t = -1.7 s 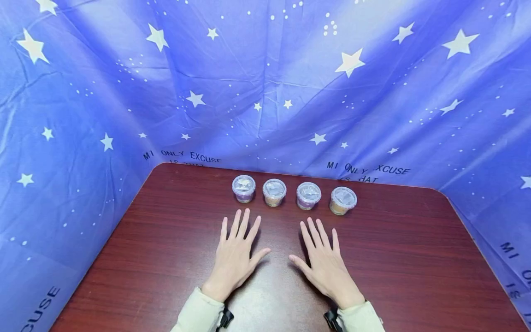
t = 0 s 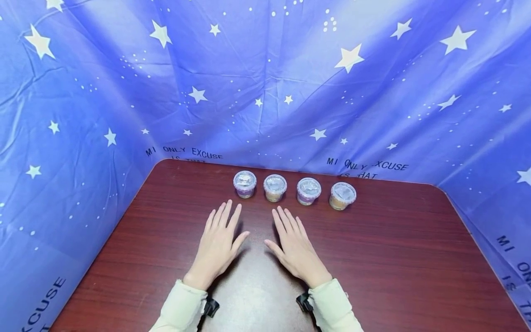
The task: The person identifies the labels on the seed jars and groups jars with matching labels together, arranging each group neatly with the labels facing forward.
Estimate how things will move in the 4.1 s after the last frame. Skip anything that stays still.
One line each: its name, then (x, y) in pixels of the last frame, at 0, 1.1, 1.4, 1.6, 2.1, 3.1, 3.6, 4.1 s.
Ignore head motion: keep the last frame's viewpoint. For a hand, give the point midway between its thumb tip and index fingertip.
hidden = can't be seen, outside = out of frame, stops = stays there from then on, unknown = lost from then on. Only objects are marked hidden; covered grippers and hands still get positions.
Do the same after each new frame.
left hand: (247, 220) (234, 205) (234, 200) (233, 197) (234, 190) (235, 182) stops
right hand: (274, 227) (258, 208) (257, 203) (256, 200) (255, 196) (255, 188) stops

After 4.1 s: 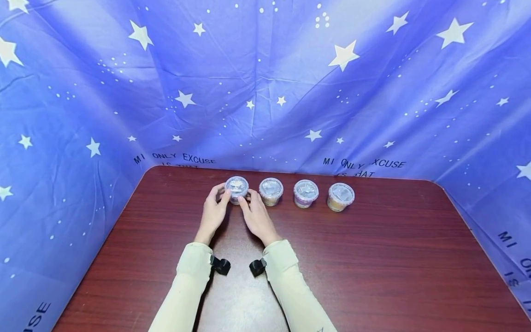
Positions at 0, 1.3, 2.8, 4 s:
seed jar with purple label: (236, 190) (232, 196) (249, 210) (274, 222)
left hand: (230, 188) (225, 194) (242, 206) (267, 216)
right hand: (245, 194) (243, 198) (260, 211) (288, 222)

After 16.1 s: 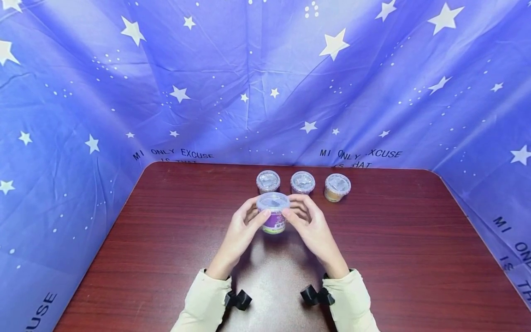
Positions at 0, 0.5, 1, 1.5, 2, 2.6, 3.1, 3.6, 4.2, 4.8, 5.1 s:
left hand: (272, 206) (271, 206) (270, 207) (268, 206) (266, 207) (266, 210) (266, 212) (265, 214) (264, 214) (259, 202) (258, 194)
right hand: (288, 206) (288, 207) (288, 206) (284, 206) (281, 209) (280, 211) (278, 213) (278, 216) (279, 216) (285, 202) (287, 195)

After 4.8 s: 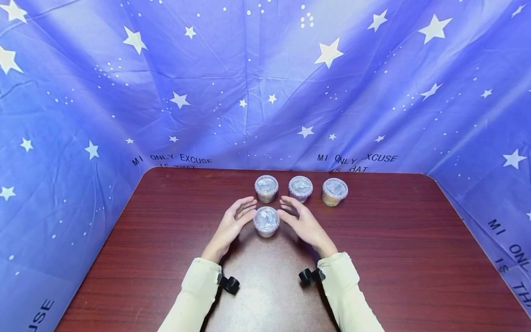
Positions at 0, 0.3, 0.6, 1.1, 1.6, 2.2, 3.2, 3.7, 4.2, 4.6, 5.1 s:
seed jar with yellow label: (266, 189) (266, 189) (266, 189) (266, 189) (265, 188) (265, 187) (266, 187) (269, 195) (271, 205) (274, 211) (274, 210)
left hand: (257, 206) (256, 198) (257, 192) (257, 187) (260, 189) (260, 188) (260, 187) (262, 192) (262, 200) (265, 202) (273, 206)
right hand: (283, 206) (285, 199) (285, 196) (281, 192) (277, 193) (278, 191) (281, 188) (284, 194) (284, 200) stops

